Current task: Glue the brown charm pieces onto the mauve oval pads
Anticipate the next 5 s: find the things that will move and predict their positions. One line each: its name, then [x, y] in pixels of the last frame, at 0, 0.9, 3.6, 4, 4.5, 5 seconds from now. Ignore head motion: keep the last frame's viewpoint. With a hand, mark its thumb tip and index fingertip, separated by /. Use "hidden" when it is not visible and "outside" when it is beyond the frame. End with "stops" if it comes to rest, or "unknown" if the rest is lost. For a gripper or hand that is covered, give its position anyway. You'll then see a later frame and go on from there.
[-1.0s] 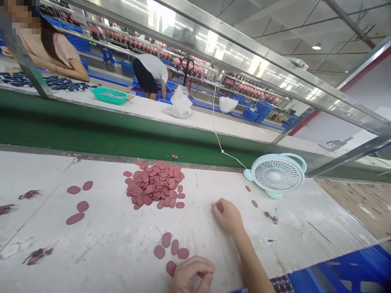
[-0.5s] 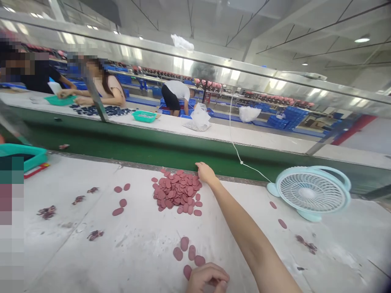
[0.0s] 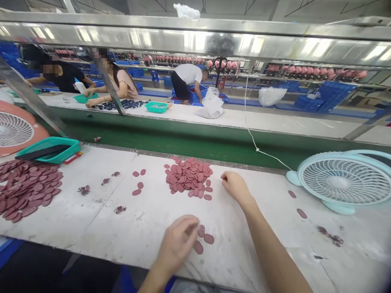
translucent glue bottle: [299, 252] [299, 252] hidden [311, 258] [307, 248] [307, 248]
mauve oval pad: hidden [209, 232] [256, 277] [255, 275] [254, 278] [247, 282]
brown charm piece: hidden [237, 212] [237, 212] [237, 212] [237, 212] [240, 235]
brown charm piece: [223, 178] [253, 224] stops
left hand: [197, 230]/[203, 229] [206, 230]/[210, 225] [251, 272]/[256, 269] [250, 270]/[255, 268] [249, 270]/[256, 270] [242, 275]/[249, 274]
right hand: [220, 179]/[221, 179] [313, 268]/[289, 244] unknown

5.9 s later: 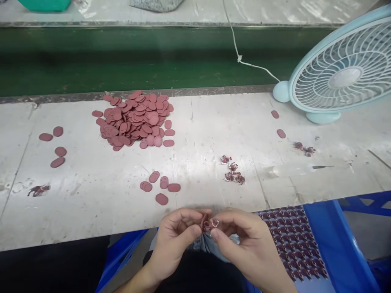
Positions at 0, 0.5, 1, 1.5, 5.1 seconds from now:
mauve oval pad: [204, 221] [208, 224] [210, 222] [214, 221] hidden
mauve oval pad: [174, 187] [174, 187] [174, 187] [174, 187] [181, 218]
brown charm piece: [212, 224] [217, 223] [218, 221] [223, 221] hidden
left hand: [198, 226]/[199, 219] [204, 224]/[206, 230] [206, 224]/[209, 228] [209, 224]/[213, 228] [187, 216]/[190, 213]
right hand: [211, 228]/[210, 229] [216, 231]/[215, 229] [217, 225]/[218, 229] [220, 225]/[221, 227] [318, 255]/[296, 247]

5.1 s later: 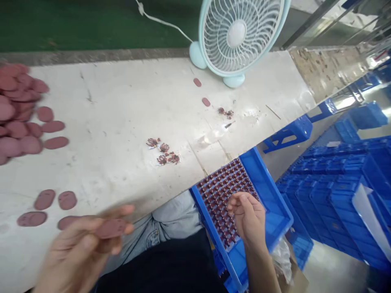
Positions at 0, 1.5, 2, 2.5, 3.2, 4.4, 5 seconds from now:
translucent glue bottle: [208, 139] [200, 200] [199, 210] [199, 219] [210, 164] [214, 142] [214, 142]
mauve oval pad: [111, 229] [140, 218] [135, 223] [134, 222] [137, 219] [134, 218] [138, 222]
brown charm piece: [173, 159] [173, 159] [173, 159] [173, 159] [173, 159] [158, 219] [157, 212]
left hand: [97, 230]/[102, 224] [143, 229]/[147, 198] [136, 228]/[146, 205] [134, 228]/[145, 205] [136, 224]/[147, 205] [134, 226]/[135, 210] [142, 231]/[137, 229]
right hand: [242, 194]/[231, 195] [184, 208]/[184, 187] unknown

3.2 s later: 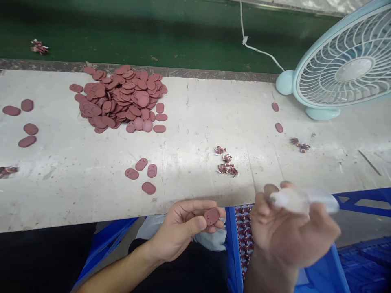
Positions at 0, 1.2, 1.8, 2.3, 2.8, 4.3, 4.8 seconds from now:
translucent glue bottle: [304, 201] [286, 173] stops
mauve oval pad: [211, 216] [206, 213] [208, 218] [208, 216] [208, 216] [276, 280] [271, 276]
brown charm piece: [232, 171] [221, 225] [216, 217] [216, 216] [218, 218] [275, 277] [270, 272]
left hand: [208, 220]/[216, 206] [203, 220]/[206, 206] [207, 227]/[204, 223] [209, 225]/[209, 226] [209, 227]/[209, 226] unknown
right hand: [309, 199]/[288, 190] [222, 230]/[222, 222] [215, 227]/[217, 223] [215, 225]/[219, 221] [216, 229]/[220, 222] [277, 279]/[279, 282] [270, 272]/[272, 274]

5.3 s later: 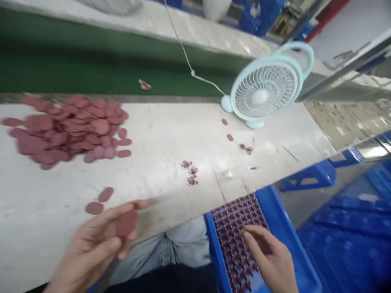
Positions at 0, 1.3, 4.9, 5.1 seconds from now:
translucent glue bottle: [236, 172] hidden [220, 228] [227, 172]
mauve oval pad: [126, 223] [121, 224] [165, 229] [162, 227]
brown charm piece: [144, 85] hidden [172, 133] [172, 133]
left hand: [114, 227]/[120, 206] [130, 232]/[140, 205] [165, 233]/[166, 219] [162, 231]/[163, 219]

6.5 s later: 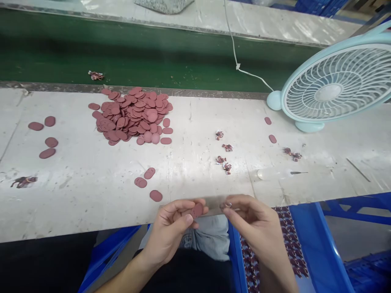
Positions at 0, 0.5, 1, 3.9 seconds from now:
mauve oval pad: [197, 211] [204, 216] [202, 217] hidden
brown charm piece: [226, 205] [212, 217] [209, 215] hidden
left hand: [194, 215]/[195, 207] [200, 224]/[200, 215] [199, 225]/[198, 224] [160, 198]/[160, 190]
right hand: [224, 208]/[224, 204] [211, 223]/[210, 217] [207, 223]/[209, 218] [282, 263]/[277, 258]

